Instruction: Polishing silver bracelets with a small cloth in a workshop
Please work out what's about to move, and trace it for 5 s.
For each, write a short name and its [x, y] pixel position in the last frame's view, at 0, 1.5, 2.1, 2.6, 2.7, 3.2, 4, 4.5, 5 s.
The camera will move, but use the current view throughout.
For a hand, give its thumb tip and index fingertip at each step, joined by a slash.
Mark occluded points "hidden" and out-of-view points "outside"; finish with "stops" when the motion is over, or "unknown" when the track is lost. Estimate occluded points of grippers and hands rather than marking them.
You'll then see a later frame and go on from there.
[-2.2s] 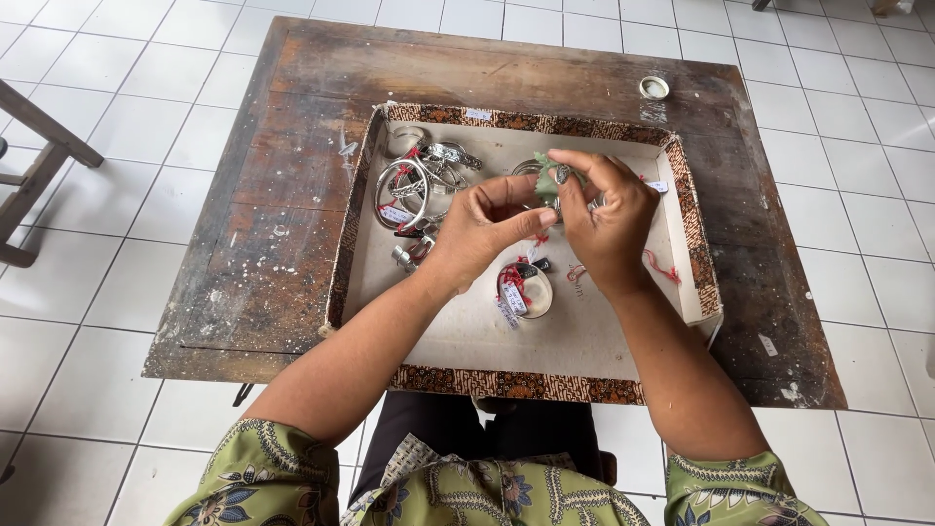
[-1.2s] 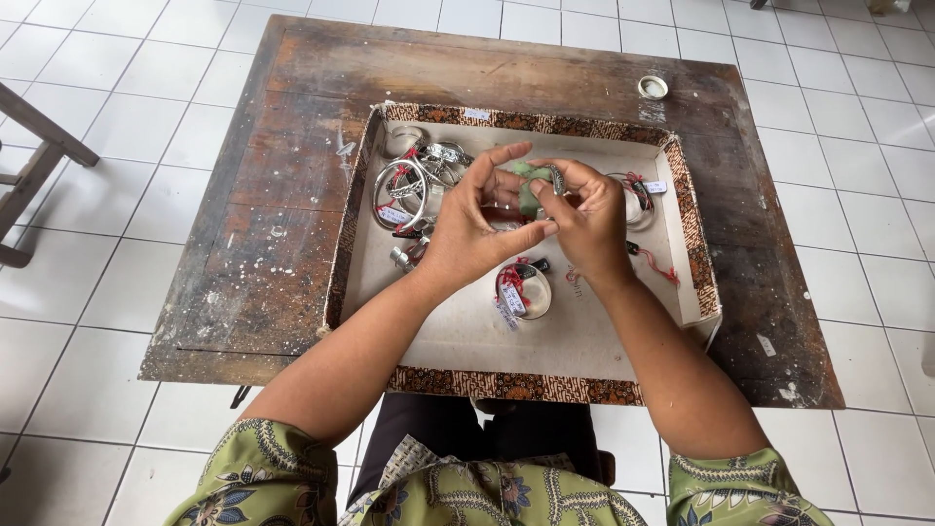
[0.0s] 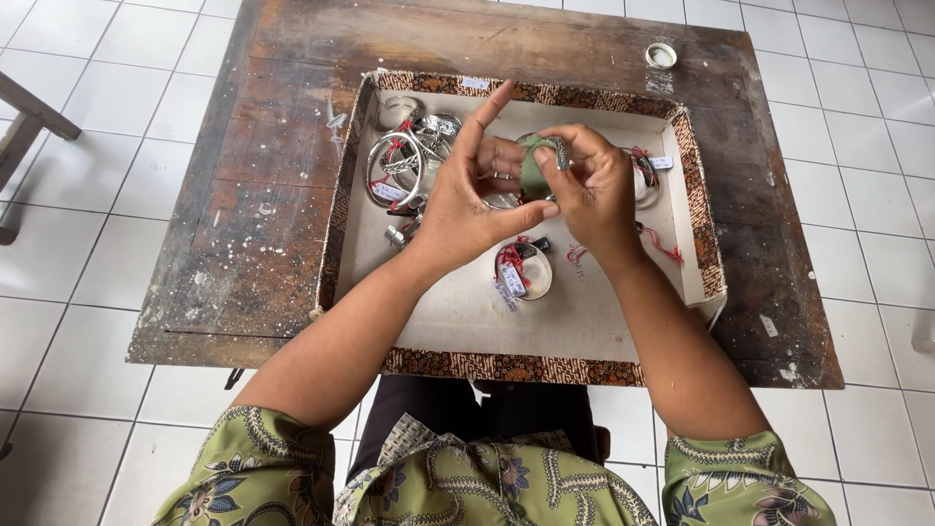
small green polishing cloth: [535, 167] [546, 163] [547, 164] [533, 160] [529, 161] [540, 170] [531, 211] [578, 185] [624, 159]
patterned silver bracelet: [549, 158] [552, 161] [563, 171] [544, 154] [545, 156] [535, 161] [509, 163] [530, 180] [527, 181]
multi-ring silver bangle: [640, 181] [640, 181] [640, 181] [640, 181] [640, 181] [640, 181] [640, 181] [614, 173] [612, 105]
left hand: [555, 208]/[505, 86] [549, 200]/[511, 102] [541, 177]/[540, 141] [549, 199]/[514, 96] [552, 203]/[518, 93] [536, 186]/[521, 134] [507, 152]/[509, 122] [534, 199]/[538, 131] [522, 224]/[537, 159]
right hand: [541, 153]/[534, 147] [543, 157]/[541, 141] [564, 153]/[545, 133] [527, 157]/[532, 131] [519, 168]/[529, 132] [538, 152]/[532, 128] [514, 193]/[518, 179] [618, 190]/[608, 196] [610, 134]/[607, 130]

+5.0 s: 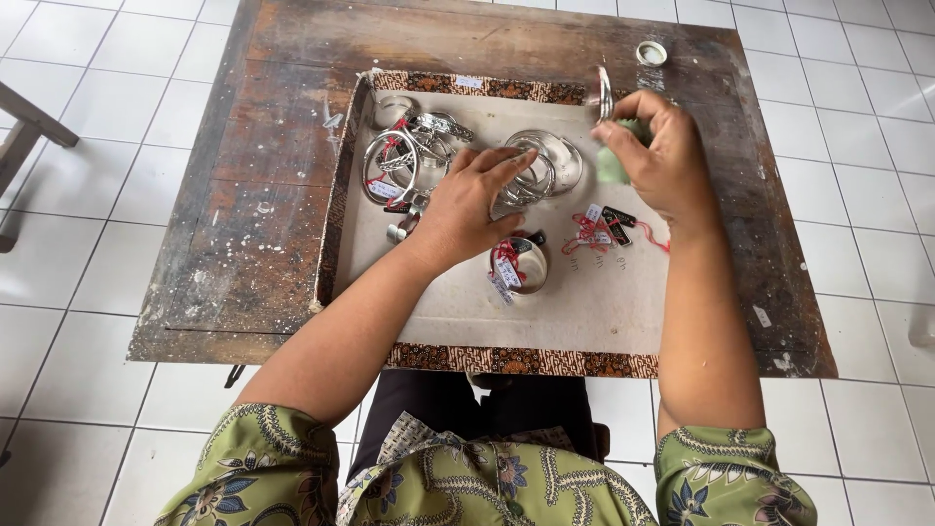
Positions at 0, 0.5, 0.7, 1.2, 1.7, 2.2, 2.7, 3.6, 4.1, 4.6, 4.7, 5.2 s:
small green polishing cloth: [618, 153] [527, 199] [531, 193] [550, 156] [577, 144] [541, 160] [553, 173] [535, 158] [547, 161] [525, 162] [532, 164] [543, 154]
patterned silver bracelet: [523, 177] [509, 198] stops
multi-ring silver bangle: [605, 99] [496, 135] [495, 133] [509, 129] [523, 159] [521, 161] [525, 156] [523, 133] [530, 130] [524, 116] [529, 116] [518, 135]
left hand: [519, 220]/[532, 155] [513, 148]/[512, 143] [510, 145]/[509, 141] [520, 151]/[520, 142] [488, 160]/[516, 155] [510, 158]/[506, 102] [513, 143]/[528, 137] [525, 165]/[524, 150] [525, 173]/[535, 166] [518, 166]/[523, 163] [526, 163]/[532, 160] [532, 182]/[526, 191]
right hand: [604, 128]/[601, 125] [508, 180]/[509, 174] [518, 181]/[513, 165] [558, 125]/[561, 110] [598, 106]/[595, 95] [525, 163]/[516, 146] [543, 155]/[540, 141] [543, 143]/[549, 128] [555, 135]/[545, 128] [524, 151]/[526, 140] [535, 147]/[534, 136] [552, 137]/[554, 128]

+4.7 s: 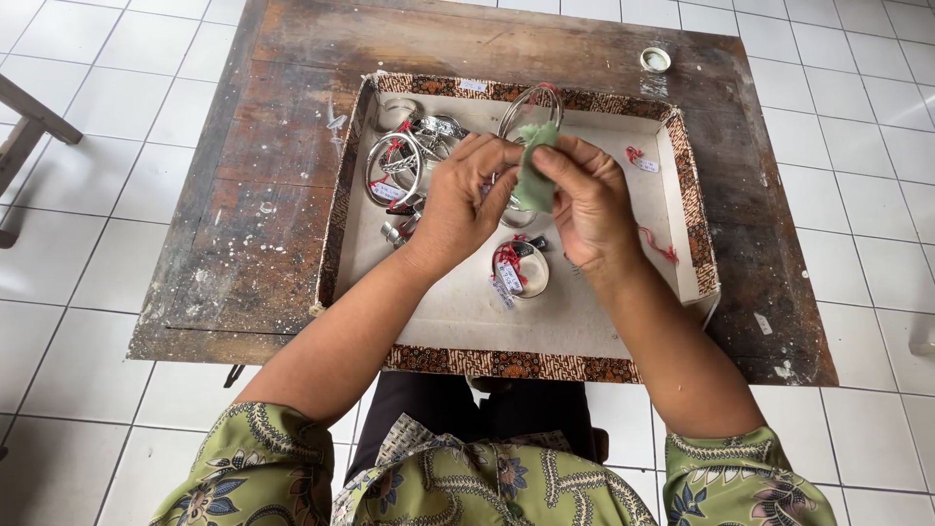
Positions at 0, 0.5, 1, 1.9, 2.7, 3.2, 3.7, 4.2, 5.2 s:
small green polishing cloth: [535, 168] [546, 158] [530, 160] [552, 150] [538, 139] [535, 142] [548, 148] [529, 141] [519, 146]
multi-ring silver bangle: [532, 120] [521, 139] [520, 149] [537, 158] [547, 160] [543, 155] [531, 156] [512, 151] [545, 160]
left hand: [528, 167]/[534, 164] [535, 185]/[528, 195] [524, 158]/[517, 133] [528, 172]/[535, 174] [538, 187]/[539, 202] [533, 178]/[538, 188] [519, 162]/[525, 171] [511, 159]/[519, 164] [543, 188]/[544, 193]
right hand: [537, 151]/[536, 140] [555, 141]/[557, 132] [535, 144]/[525, 141] [558, 131]/[551, 119] [560, 129]/[547, 123] [540, 131]/[546, 128] [547, 140]/[556, 139] [533, 155]/[518, 138] [535, 139]/[535, 141]

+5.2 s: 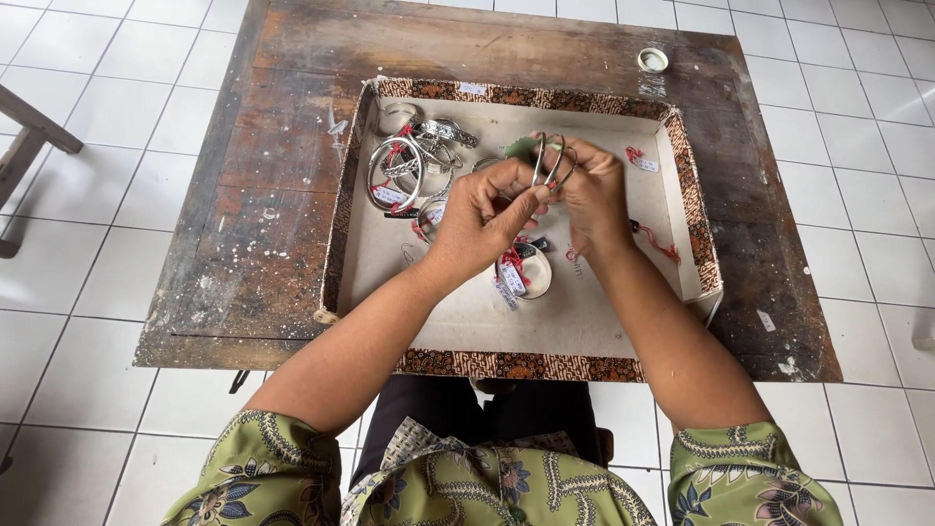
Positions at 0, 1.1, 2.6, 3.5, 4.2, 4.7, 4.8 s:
small green polishing cloth: [523, 149] [562, 141] [581, 127] [561, 163] [557, 164] [533, 151] [555, 181]
multi-ring silver bangle: [549, 162] [535, 152] [519, 162] [524, 136] [541, 169] [549, 157] [541, 163]
left hand: [549, 191]/[550, 195] [537, 174]/[540, 172] [492, 143]/[510, 158] [483, 138]/[506, 154] [527, 168]/[538, 175] [537, 180]/[549, 182] [525, 171]/[546, 175]
right hand: [539, 142]/[539, 143] [543, 140]/[555, 133] [604, 116]/[600, 106] [551, 138]/[546, 139] [568, 136]/[558, 126] [539, 144]/[535, 155] [545, 139]/[540, 138]

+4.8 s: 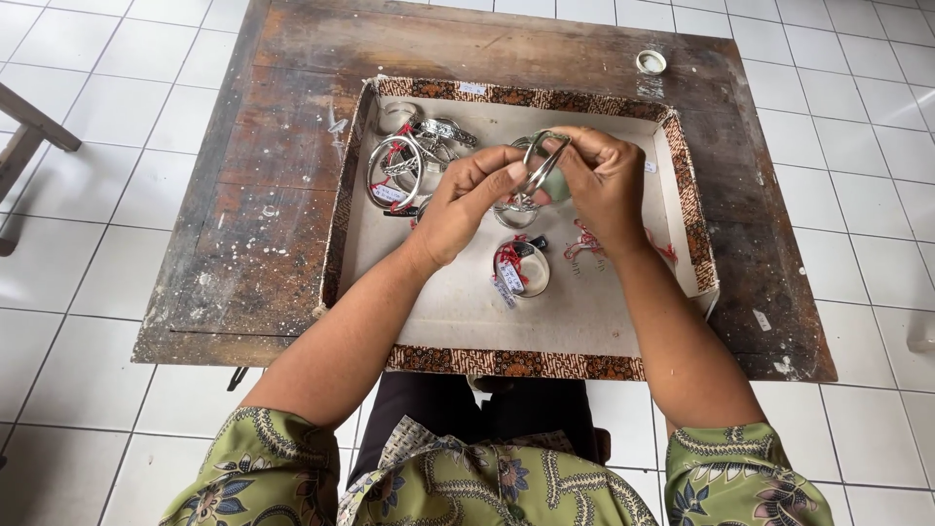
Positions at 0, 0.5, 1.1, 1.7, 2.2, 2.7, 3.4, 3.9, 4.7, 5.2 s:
small green polishing cloth: [555, 178] [526, 141] [522, 148] [562, 162] [547, 167] [561, 165] [527, 179] [520, 179] [521, 184] [533, 186]
multi-ring silver bangle: [542, 161] [537, 176] [553, 159] [541, 163] [536, 149] [537, 156] [520, 152] [509, 150] [501, 160] [512, 148]
left hand: [527, 168]/[547, 172] [543, 182]/[546, 190] [553, 202]/[547, 208] [532, 172]/[547, 175] [517, 151]/[530, 159] [509, 152]/[531, 149] [517, 129]/[522, 106] [513, 137]/[494, 93] [496, 123]/[509, 112] [516, 135]/[513, 102]
right hand: [546, 137]/[541, 135] [545, 157]/[524, 141] [517, 165]/[522, 159] [562, 132]/[554, 124] [534, 155]/[535, 142] [561, 133]/[553, 117] [527, 161]/[548, 190] [518, 165]/[545, 195] [520, 176]/[509, 171] [532, 155]/[516, 160]

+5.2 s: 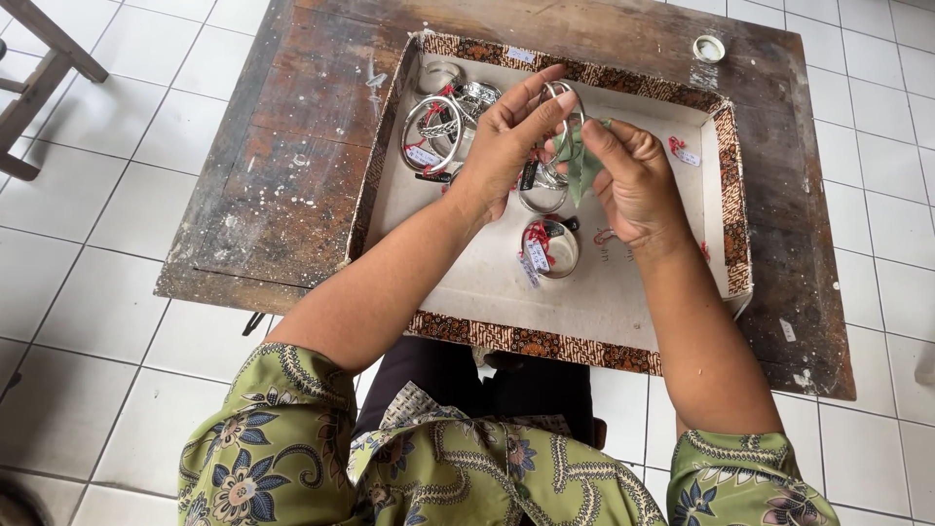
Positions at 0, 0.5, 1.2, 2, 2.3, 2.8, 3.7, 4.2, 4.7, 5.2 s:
small green polishing cloth: [579, 159] [551, 152] [572, 150] [559, 161] [565, 161] [556, 161] [600, 128] [613, 108] [600, 117] [611, 114]
multi-ring silver bangle: [562, 117] [551, 114] [566, 115] [563, 123] [570, 125] [552, 109] [606, 170] [617, 146] stops
left hand: [570, 103]/[569, 68] [559, 95]/[564, 71] [569, 107]/[578, 77] [556, 95]/[567, 78] [560, 115]/[576, 88] [550, 102]/[567, 69] [598, 150]/[608, 158] [606, 151]/[606, 162] [612, 150]/[602, 169] [600, 146]/[607, 162]
right hand: [583, 126]/[565, 130] [563, 143]/[540, 144] [578, 131]/[604, 168] [568, 142]/[614, 173] [568, 139]/[562, 139] [559, 146]/[568, 159] [615, 112]/[610, 107] [604, 102]/[605, 106] [623, 107]/[616, 98] [626, 107]/[632, 96]

